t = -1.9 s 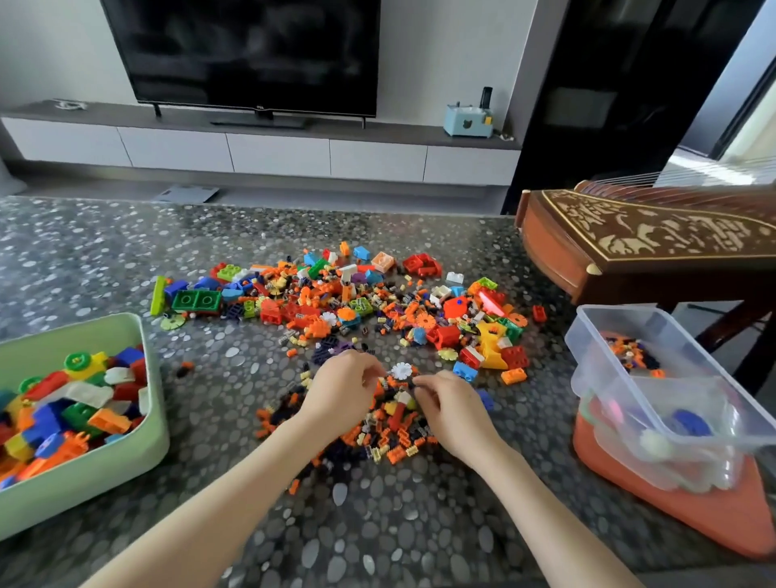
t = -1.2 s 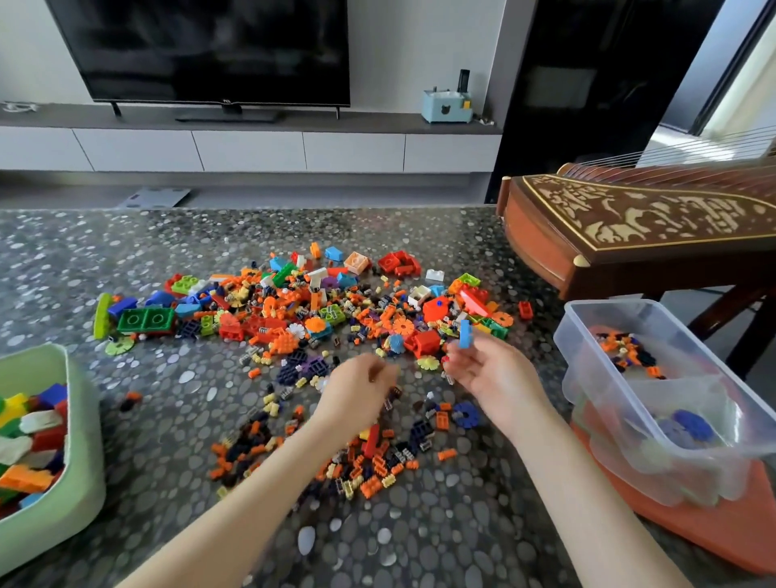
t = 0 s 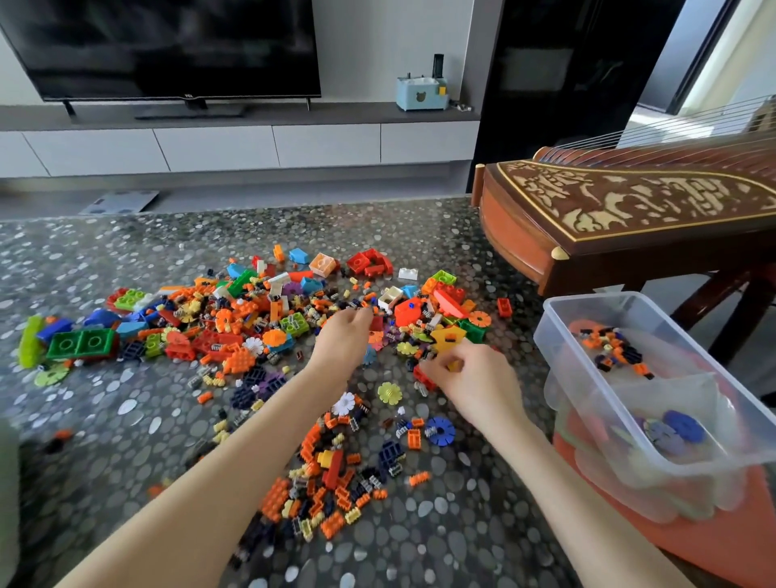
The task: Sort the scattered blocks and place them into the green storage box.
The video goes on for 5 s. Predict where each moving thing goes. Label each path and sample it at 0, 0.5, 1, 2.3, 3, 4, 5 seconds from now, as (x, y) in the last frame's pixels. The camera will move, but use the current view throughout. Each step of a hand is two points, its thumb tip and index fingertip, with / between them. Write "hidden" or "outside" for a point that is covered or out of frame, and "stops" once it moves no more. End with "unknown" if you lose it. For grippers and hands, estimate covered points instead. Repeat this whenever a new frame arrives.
light blue brick: (474, 380) (475, 396) (527, 385) outside hidden outside outside
red brick: hidden hidden hidden (16, 464) outside stops
red and white brick: (424, 377) (440, 388) (514, 367) outside hidden hidden hidden
large yellow block: (447, 337) (447, 337) (452, 332) outside outside stops
left hand: (367, 308)/(373, 332) (399, 331)/(402, 341) (458, 338)/(441, 325) outside (43, 409)/(106, 370) (392, 411)/(401, 399) (55, 465)/(69, 468)
right hand: (419, 358)/(433, 371) (437, 385)/(449, 389) (500, 367)/(508, 369) outside (347, 389)/(341, 384) (451, 399)/(451, 385) (294, 464)/(292, 439)

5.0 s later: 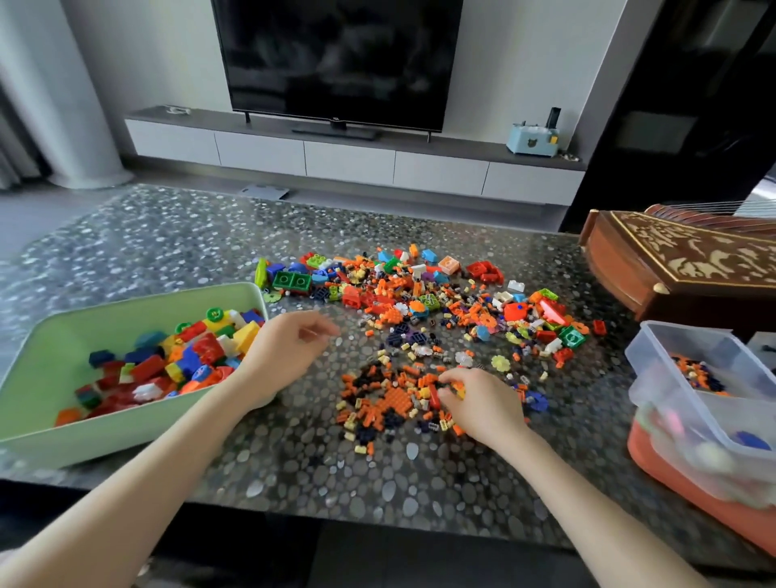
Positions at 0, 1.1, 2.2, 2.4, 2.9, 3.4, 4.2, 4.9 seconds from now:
lime green gear disc: (501, 363) (501, 363) (501, 363) (501, 363) (501, 363) (503, 350) (599, 406) hidden
white gear disc: (464, 359) (464, 359) (464, 359) (464, 359) (464, 359) (464, 359) (595, 405) hidden
light blue gear disc: (481, 332) (481, 332) (481, 332) (481, 332) (481, 332) (481, 332) (481, 332) (473, 315)
left hand: (324, 333)/(340, 334) (194, 289)/(209, 274) (377, 361)/(387, 353) (419, 374)/(412, 351) (429, 384)/(430, 363) (428, 385)/(433, 355) (469, 333)/(465, 334) (477, 317)/(458, 326)
right hand: (440, 382)/(435, 369) (301, 309)/(297, 307) (429, 344)/(424, 345) (452, 349)/(446, 335) (529, 348)/(519, 331) (494, 350)/(497, 354) (572, 396)/(598, 388) (525, 396)/(543, 386)

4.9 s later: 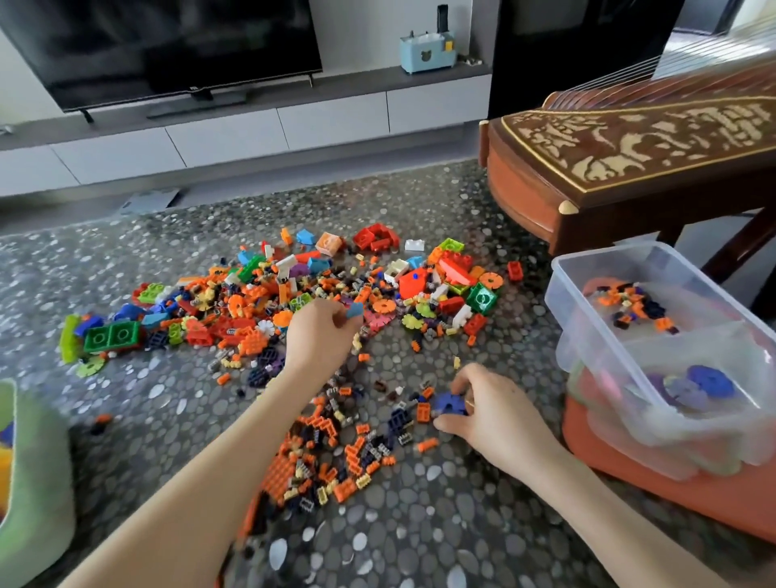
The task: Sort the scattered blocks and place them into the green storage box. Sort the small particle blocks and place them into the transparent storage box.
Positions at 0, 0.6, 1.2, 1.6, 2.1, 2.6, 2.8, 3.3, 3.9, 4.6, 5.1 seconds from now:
clear divided storage box: (664, 342) (664, 342) (664, 342) (664, 342) (664, 342) (664, 342) (664, 342) (664, 342) (682, 347) (471, 417) (471, 431)
dark blue gear disc: (447, 405) (455, 394) (466, 350) (551, 356) (656, 373) (656, 373) (656, 373) hidden hidden hidden hidden
lime green gear disc: hidden hidden (482, 354) (490, 378) (502, 416) stops
light blue gear disc: (354, 310) hidden hidden (488, 288) hidden hidden hidden hidden hidden hidden hidden
handful of tiny bricks with orange plate: hidden hidden hidden hidden hidden hidden hidden (169, 556) (186, 585) (186, 585) (211, 507)
left hand: (358, 311)/(340, 330) (387, 303)/(384, 307) (395, 288)/(389, 301) (498, 309)/(478, 322) (673, 365)/(650, 346) (258, 411)/(273, 388) (180, 528)/(183, 472) (214, 465)/(216, 417) (264, 437)/(266, 393) (237, 586)/(241, 441) (220, 493)/(198, 435)
right hand: (429, 406)/(450, 384) (444, 387)/(436, 367) (459, 353)/(442, 344) (545, 315)/(527, 346) (745, 292)/(694, 313) (453, 368)/(449, 347) (387, 381)/(396, 357) (222, 515)/(250, 435) (544, 361)/(566, 318) (489, 473)/(466, 455) (218, 518)/(255, 421)

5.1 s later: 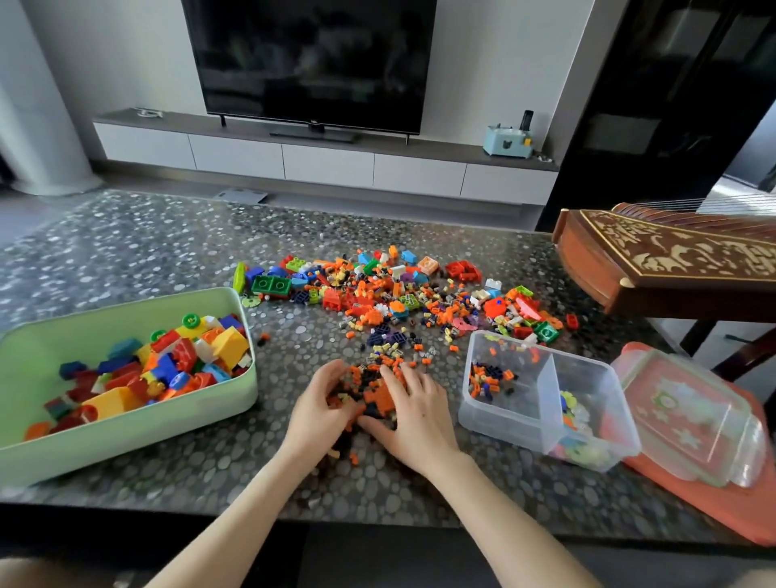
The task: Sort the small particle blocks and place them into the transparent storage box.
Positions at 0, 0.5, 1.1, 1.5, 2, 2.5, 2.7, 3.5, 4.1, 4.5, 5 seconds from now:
handful of tiny bricks with orange plate: (376, 395) (364, 392) (429, 347) (497, 383) stops
handful of tiny orange and black bricks: hidden hidden (414, 417) (414, 417) (395, 398) (400, 386) (406, 384) (513, 354) (506, 398) stops
handful of tiny mixed bricks: hidden hidden (344, 413) (338, 415) (340, 401) (345, 381) (345, 377) (333, 382) (491, 363) hidden hidden
left hand: (355, 403)/(345, 361) (340, 386)/(351, 356) (333, 375)/(349, 357) (368, 431)/(349, 373) (375, 415)/(346, 380) (366, 379)/(354, 359) (352, 381)/(351, 370) (344, 365)/(345, 365) (517, 362)/(515, 358) (380, 418)/(350, 355) (376, 381)/(365, 368)
right hand: (361, 413)/(383, 364) (369, 401)/(379, 392) (422, 349)/(416, 337) (472, 354)/(478, 347) (378, 398)/(392, 388) (381, 375)/(391, 364) (383, 397)/(402, 390) (503, 324)/(503, 362) (541, 331)/(525, 350) (381, 438)/(392, 388) (385, 401)/(394, 392)

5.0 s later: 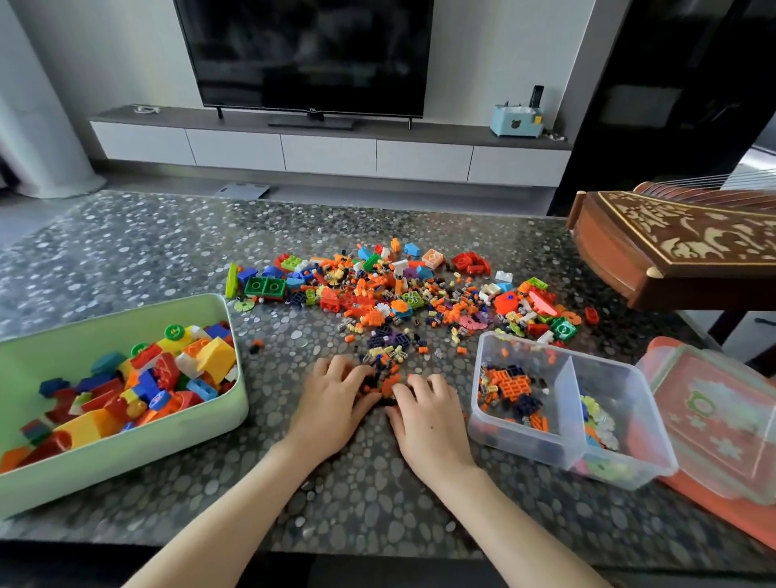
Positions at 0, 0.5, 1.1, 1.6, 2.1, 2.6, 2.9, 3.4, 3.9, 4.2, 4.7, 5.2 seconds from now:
handful of tiny orange and black bricks: (400, 388) (408, 399) (515, 344) (546, 374) (509, 394) (509, 394) (509, 394) (509, 394) (509, 394) hidden hidden hidden
handful of tiny mixed bricks: (361, 382) (345, 387) (379, 342) (512, 359) hidden hidden hidden hidden hidden hidden hidden hidden
handful of tiny orange and black bricks: hidden hidden hidden hidden (443, 430) (398, 388) (402, 382) (406, 392) (406, 391) (511, 333) (559, 361) (522, 384)
handful of tiny mixed bricks: hidden hidden hidden hidden hidden (364, 381) (368, 377) (352, 390) (313, 367) (333, 356) (516, 352) (474, 346)
left hand: (377, 389)/(366, 375) (358, 361)/(345, 376) (391, 307)/(391, 327) (521, 343)/(535, 360) (410, 318)/(416, 324) (384, 395)/(360, 336) (386, 381)/(386, 363) (367, 417)/(355, 411) (313, 339)/(314, 363) (339, 329)/(343, 341) (530, 329)/(535, 346) (477, 316)/(492, 330)
right hand: (386, 412)/(397, 401) (404, 417)/(403, 397) (509, 314)/(500, 335) (542, 341)/(524, 356) (526, 307)/(516, 352) (377, 400)/(404, 356) (390, 401)/(387, 381) (392, 397)/(404, 403) (393, 379)/(403, 401) (498, 298)/(496, 338) (580, 319)/(541, 330) (568, 318)/(550, 345)

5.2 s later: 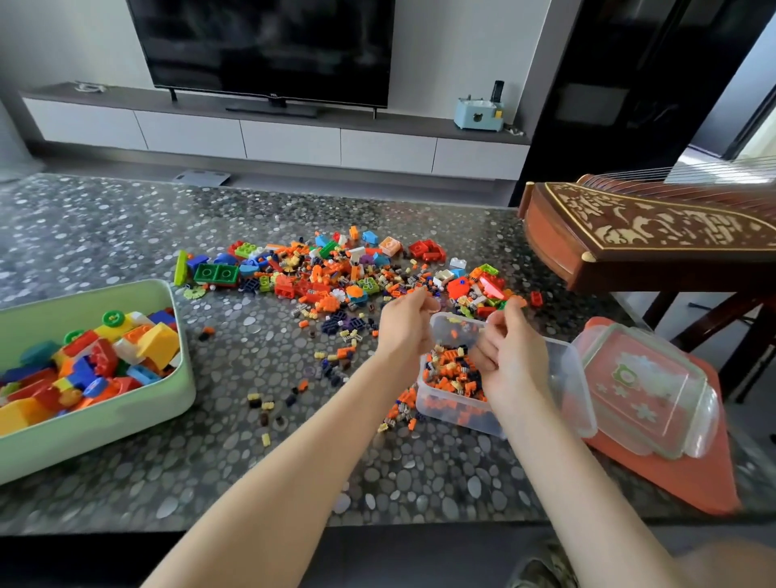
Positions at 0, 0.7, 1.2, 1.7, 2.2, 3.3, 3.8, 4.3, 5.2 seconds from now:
handful of tiny orange and black bricks: hidden (333, 366) (333, 366) (333, 366) (337, 385) (360, 378) (499, 325) (474, 353) (474, 353)
handful of tiny mixed bricks: hidden hidden hidden hidden hidden (314, 393) (314, 393) (385, 397) (345, 356)
left hand: (424, 296)/(437, 309) (299, 425)/(281, 358) (261, 317)/(227, 309) (311, 333)/(310, 311) (308, 368)/(321, 354) (338, 406)/(325, 356) (368, 416)/(352, 352) (408, 407)/(403, 370) (352, 346)/(365, 357)
right hand: (505, 297)/(487, 321) (361, 393)/(388, 363) (358, 385)/(383, 349) (359, 336)/(366, 315) (346, 383)/(348, 352) (351, 356)/(362, 376) (500, 293)/(485, 309) (476, 284)/(475, 322) (499, 324)/(494, 354)

